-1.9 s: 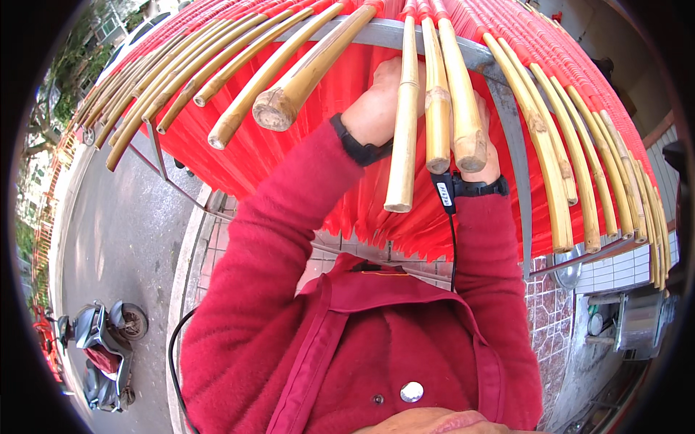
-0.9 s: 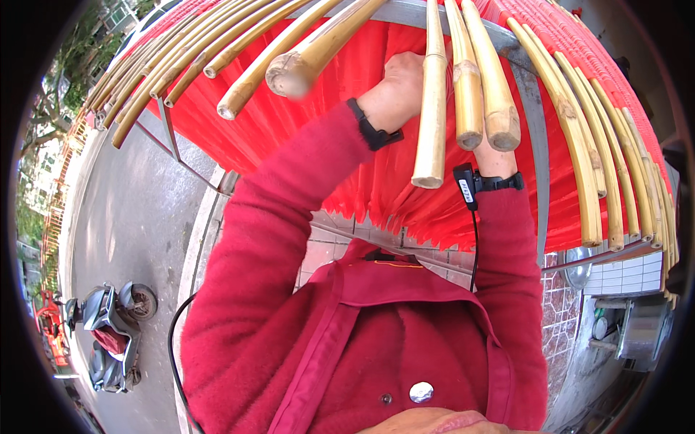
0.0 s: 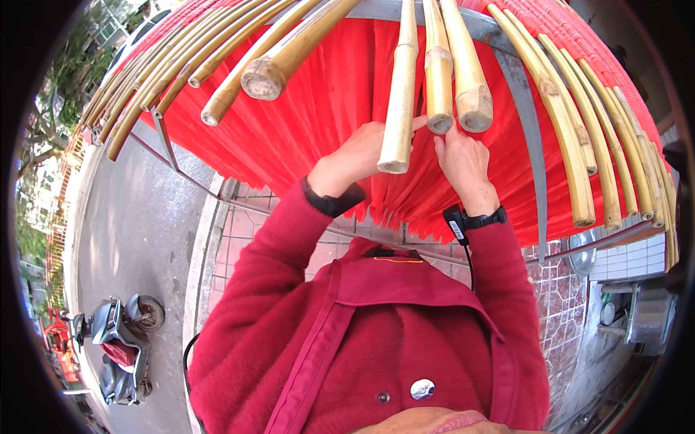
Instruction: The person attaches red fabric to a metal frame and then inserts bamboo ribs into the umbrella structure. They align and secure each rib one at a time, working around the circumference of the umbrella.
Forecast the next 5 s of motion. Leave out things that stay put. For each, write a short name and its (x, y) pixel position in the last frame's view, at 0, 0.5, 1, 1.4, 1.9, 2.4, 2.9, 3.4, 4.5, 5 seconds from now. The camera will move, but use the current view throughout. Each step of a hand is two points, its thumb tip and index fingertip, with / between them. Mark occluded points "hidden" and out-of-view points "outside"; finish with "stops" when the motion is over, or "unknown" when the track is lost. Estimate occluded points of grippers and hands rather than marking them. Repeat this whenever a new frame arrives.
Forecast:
slim pale bamboo pole with red strands: (403, 81) (403, 81) (403, 81) (403, 81) (403, 81) (425, 65) (418, 74) (410, 64) stops
knotted yellow bamboo pole with red strands: (438, 60) (438, 60) (438, 60) (438, 60) (438, 60) (447, 46) (456, 53) (438, 54) (488, 60) (488, 60)
stout pale bamboo pole with red strands: (466, 60) (466, 60) (466, 60) (466, 60) (466, 60) (490, 47) (525, 64) stops
left hand: (404, 145)/(425, 108) (421, 108)/(418, 70) (431, 126)/(437, 89) (387, 75)/(394, 44) (392, 90)/(400, 50) (426, 117)/(431, 43) (430, 103)/(447, 50) (448, 75)/(461, 30) (397, 64)/(416, 26) (404, 38)/(414, 7)
right hand: (440, 136)/(446, 98) (425, 113)/(429, 75) (418, 103)/(423, 68) (403, 60)/(407, 21) (430, 102)/(434, 65) (442, 122)/(478, 69) (429, 120)/(498, 54) (438, 143)/(485, 21) (420, 79)/(431, 36) (419, 43)/(420, 30)

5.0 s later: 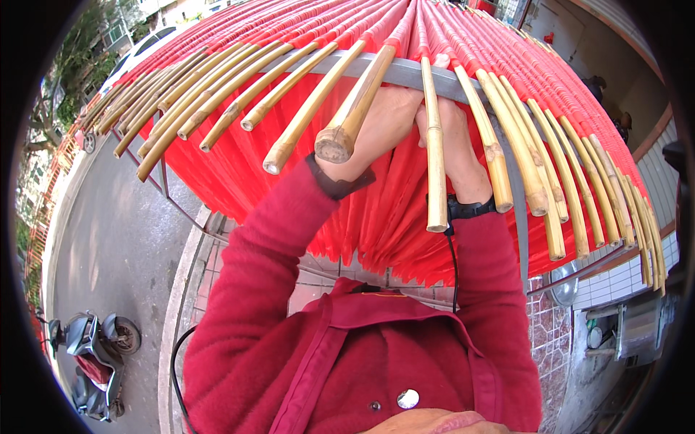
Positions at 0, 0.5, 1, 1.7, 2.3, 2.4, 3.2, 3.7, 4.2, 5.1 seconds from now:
left hand: (413, 102)/(424, 74) (394, 99)/(391, 100) (404, 112)/(411, 89) (391, 128)/(418, 97) (384, 137)/(412, 102) (387, 151)/(411, 119) (377, 130)/(375, 90) (391, 179)/(393, 151) (370, 153)/(372, 122) (391, 159)/(383, 129)
right hand: (424, 106)/(426, 94) (439, 114)/(444, 106) (421, 126)/(431, 95) (416, 140)/(424, 103) (421, 150)/(429, 112) (416, 163)/(421, 125) (384, 156)/(388, 117) (386, 123)/(399, 94) (379, 105)/(393, 90) (370, 166)/(378, 155)

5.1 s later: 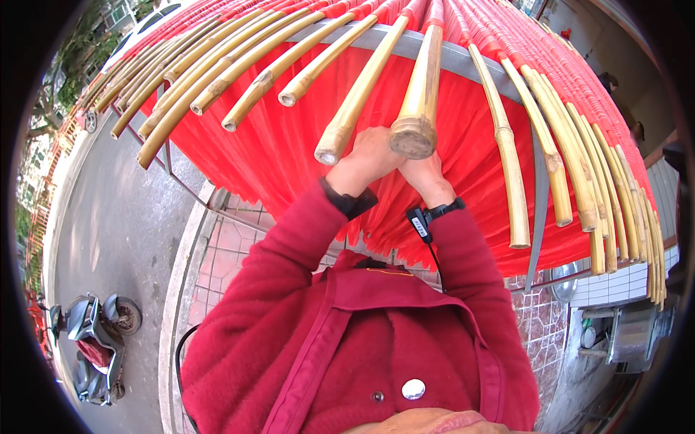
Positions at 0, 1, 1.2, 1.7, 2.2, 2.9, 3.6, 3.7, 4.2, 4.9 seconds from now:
left hand: (418, 144)/(410, 111) (404, 178)/(404, 147) (394, 164)/(398, 141) (380, 86)/(381, 57) (373, 72)/(369, 61) (377, 77)/(373, 69) (345, 94)/(346, 91) (343, 94)/(347, 89) (340, 109)/(361, 91) (349, 127)/(357, 110)
right hand: (394, 148)/(401, 138) (391, 188)/(398, 180) (391, 197)/(395, 186) (378, 103)/(391, 60) (366, 75)/(376, 49) (380, 90)/(389, 64) (386, 117)/(398, 83) (388, 119)/(399, 86) (391, 133)/(395, 106) (395, 146)/(391, 113)

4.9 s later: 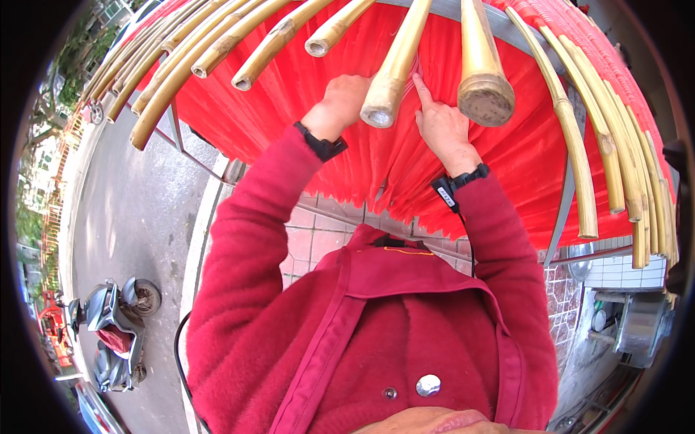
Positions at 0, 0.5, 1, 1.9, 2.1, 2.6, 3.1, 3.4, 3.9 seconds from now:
thick bamboo pole with red strands: (479, 49) (479, 49) (480, 43) (505, 51) (507, 56) (507, 56) (494, 55) (451, 53) (451, 53)
slim pale bamboo pole with red strands: (565, 112) (565, 112) (565, 112) (565, 112) (565, 112) (565, 112) (565, 112) (539, 125) (510, 139)
left hand: (371, 90)/(380, 73) (377, 131)/(379, 98) (397, 119)/(408, 77) (413, 116)/(379, 39) (421, 118)/(389, 33) (518, 173)/(534, 85) (518, 177)/(537, 102) (501, 148)/(507, 122) (484, 151)/(476, 167)
right hand: (422, 111)/(417, 76) (425, 146)/(428, 114) (439, 143)/(463, 99) (438, 146)/(468, 73) (441, 141)/(475, 83) (492, 164)/(555, 113) (495, 164)/(529, 115) (505, 167)/(509, 159) (498, 189)/(509, 176)

